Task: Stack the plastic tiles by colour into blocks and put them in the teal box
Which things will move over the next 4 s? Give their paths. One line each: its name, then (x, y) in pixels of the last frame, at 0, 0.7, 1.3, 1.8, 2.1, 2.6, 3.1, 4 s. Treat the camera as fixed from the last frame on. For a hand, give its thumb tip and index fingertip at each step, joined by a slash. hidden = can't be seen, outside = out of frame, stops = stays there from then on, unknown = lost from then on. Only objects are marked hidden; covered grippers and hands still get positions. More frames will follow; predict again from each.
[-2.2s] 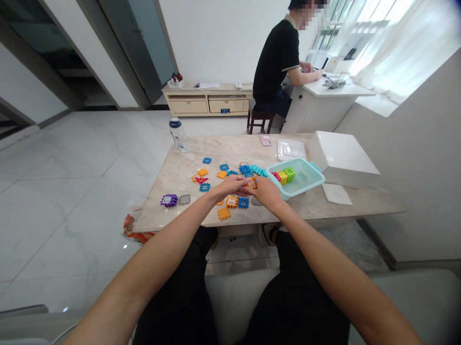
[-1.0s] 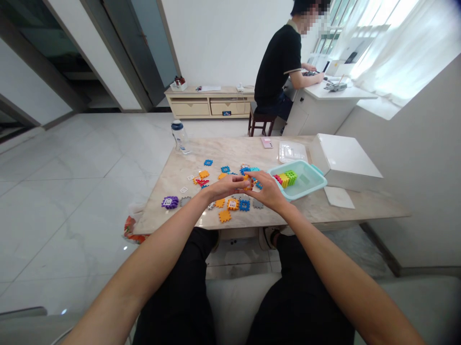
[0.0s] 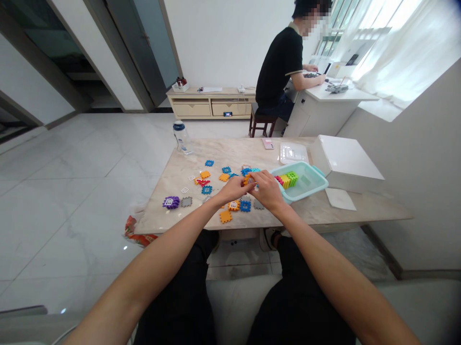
orange tile with white centre: (247, 179) (249, 179) (249, 179) (246, 181) (236, 181) (224, 177) (239, 180) (238, 198)
left hand: (258, 184)/(248, 192) (255, 180)/(246, 191) (253, 180)/(247, 190) (251, 181)/(241, 190) (241, 183)/(232, 191) (228, 178)/(226, 185) (243, 182)/(234, 190) (219, 177)/(218, 186)
right hand: (249, 186)/(246, 176) (247, 186)/(247, 176) (249, 185)/(247, 176) (246, 187)/(245, 175) (237, 188)/(237, 179) (225, 184)/(224, 173) (241, 186)/(239, 177) (237, 206)/(237, 198)

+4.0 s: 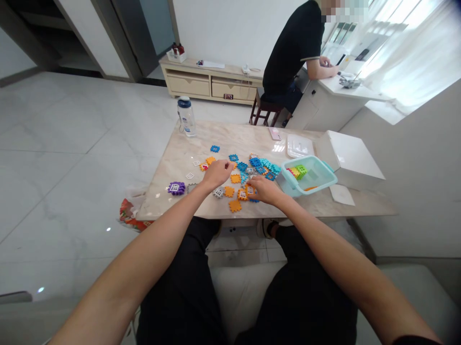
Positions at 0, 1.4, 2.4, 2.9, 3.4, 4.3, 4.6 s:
stack of orange tiles: (243, 195) (242, 195) (287, 176) stops
left hand: (234, 164)/(232, 174) (231, 163)/(233, 169) (293, 193)/(290, 168) (292, 193)/(291, 170) (290, 191)/(290, 168) (292, 193)/(298, 172) (294, 194)/(298, 170)
right hand: (248, 195)/(247, 187) (241, 200)/(243, 193) (288, 172)/(280, 174) (294, 174)/(281, 177) (300, 164)/(281, 172) (291, 179)/(278, 181) (298, 172)/(279, 179)

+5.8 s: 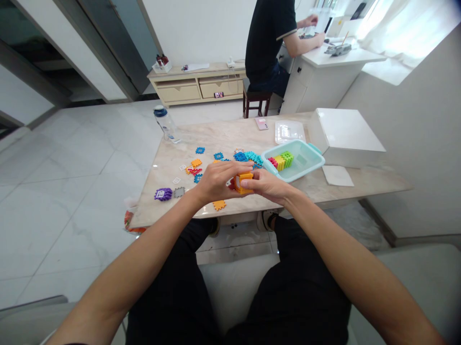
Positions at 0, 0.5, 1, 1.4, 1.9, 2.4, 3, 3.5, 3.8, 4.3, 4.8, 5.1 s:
stack of orange tiles: (245, 183) (244, 183) (244, 184) (247, 169) (243, 173) (240, 176) stops
left hand: (252, 192)/(254, 174) (251, 190)/(256, 174) (251, 194)/(254, 174) (237, 178)/(237, 161) (241, 170)/(248, 172) (246, 177)/(249, 174) (249, 177)/(249, 177) (249, 176)/(250, 177) (248, 175)/(249, 178) stops
right hand: (238, 184)/(236, 185) (237, 185)/(235, 185) (236, 185)/(235, 188) (236, 177)/(237, 175) (236, 181)/(235, 161) (236, 184)/(231, 165) (233, 187)/(229, 167) (232, 188)/(228, 169) (232, 189)/(226, 168) (233, 190)/(226, 171) (234, 189)/(232, 165) (234, 189)/(232, 168)

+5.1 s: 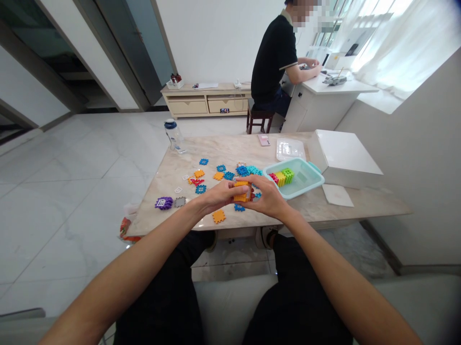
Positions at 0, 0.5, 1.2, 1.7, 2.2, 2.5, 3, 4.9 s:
stack of orange tiles: (241, 192) (243, 194) (246, 182) (236, 180) (230, 183) (213, 181) (202, 182) (235, 203)
left hand: (250, 191)/(251, 195) (252, 193)/(253, 195) (257, 188)/(253, 183) (245, 182)/(242, 186) (236, 185)/(235, 188) (220, 183)/(221, 183) (210, 180)/(212, 181) (241, 204)/(234, 205)
right hand: (237, 202)/(236, 182) (238, 200)/(234, 184) (241, 187)/(243, 174) (236, 187)/(235, 171) (232, 191)/(231, 172) (214, 191)/(223, 169) (207, 182)/(210, 181) (237, 215)/(237, 200)

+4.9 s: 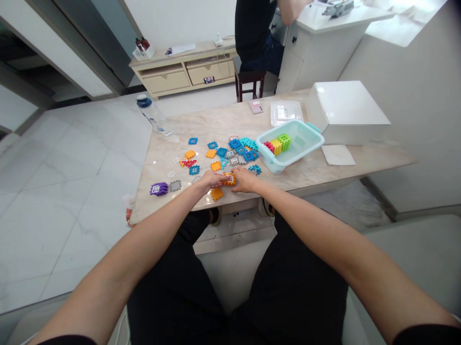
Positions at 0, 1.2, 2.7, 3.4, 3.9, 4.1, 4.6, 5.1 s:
right hand: (233, 191)/(232, 176) (232, 198)/(231, 175) (245, 156)/(244, 152) (244, 156)/(246, 150) (238, 161)/(240, 155) (241, 160)/(237, 152) (239, 160)/(240, 155) (241, 162)/(241, 156)

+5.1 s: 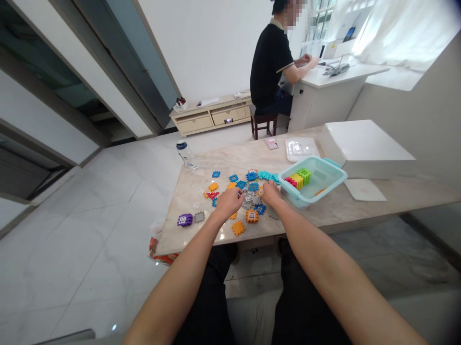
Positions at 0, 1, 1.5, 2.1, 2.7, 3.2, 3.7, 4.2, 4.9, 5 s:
orange tile with white centre: (262, 193) (255, 197) (251, 197) stops
left hand: (243, 195)/(242, 197) (256, 200)/(253, 201) (252, 199)/(249, 203) (254, 201)/(251, 201) (253, 200)/(249, 204) (251, 201)/(246, 206) (252, 200)/(250, 204) (252, 198)/(253, 201) (250, 198)/(250, 201) (250, 201)/(249, 202)
right hand: (262, 194)/(262, 188) (256, 197)/(258, 194) (254, 195)/(249, 193) (254, 197)/(252, 194) (250, 204)/(247, 196) stops

